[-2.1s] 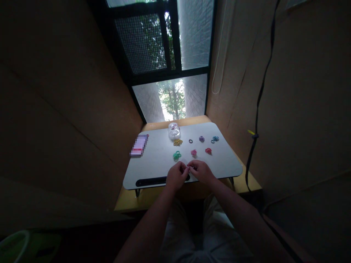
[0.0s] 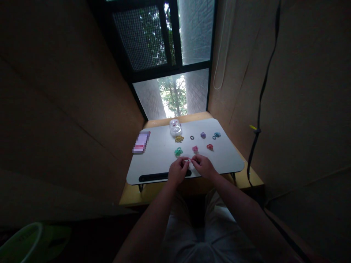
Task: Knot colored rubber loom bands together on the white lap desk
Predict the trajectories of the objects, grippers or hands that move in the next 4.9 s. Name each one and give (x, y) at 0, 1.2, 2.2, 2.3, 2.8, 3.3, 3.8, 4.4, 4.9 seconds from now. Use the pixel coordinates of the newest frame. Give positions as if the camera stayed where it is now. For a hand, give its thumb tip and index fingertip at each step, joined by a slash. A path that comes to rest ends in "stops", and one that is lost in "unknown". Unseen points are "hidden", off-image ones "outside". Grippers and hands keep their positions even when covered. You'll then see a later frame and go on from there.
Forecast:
red rubber loom band: (190, 160) (191, 161) (192, 163) (191, 163) (191, 162) (193, 157) (212, 144) stops
right hand: (193, 161)/(192, 164) (192, 162)/(191, 164) (193, 164)/(191, 162) (193, 164)/(191, 164) (193, 163)/(191, 163) (197, 158)/(195, 158) (214, 145)/(213, 145) (210, 145)/(211, 146) (211, 145)/(211, 146)

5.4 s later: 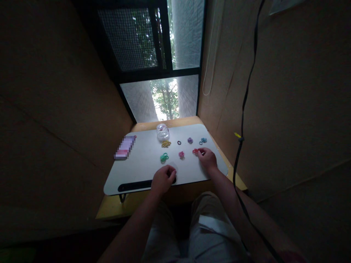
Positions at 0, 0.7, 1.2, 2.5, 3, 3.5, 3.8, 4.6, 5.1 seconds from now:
pinkish-red rubber loom band: hidden hidden hidden (136, 136) (139, 137) (142, 138) (143, 139) (161, 163) (175, 165)
left hand: (174, 172)/(174, 173) (174, 172)/(174, 173) (175, 176)/(174, 177) (149, 142)/(144, 138) (149, 139)/(143, 137) (147, 140)/(142, 135) (145, 140)/(144, 139) (161, 164)/(162, 162) (174, 166)/(174, 165)
right hand: (198, 151)/(197, 151) (200, 154)/(202, 155) (191, 165)/(196, 170) (186, 167)/(190, 169) (186, 166)/(189, 168) (185, 166)/(190, 169) (185, 166)/(189, 168) (180, 167)/(182, 169) (178, 167)/(177, 168)

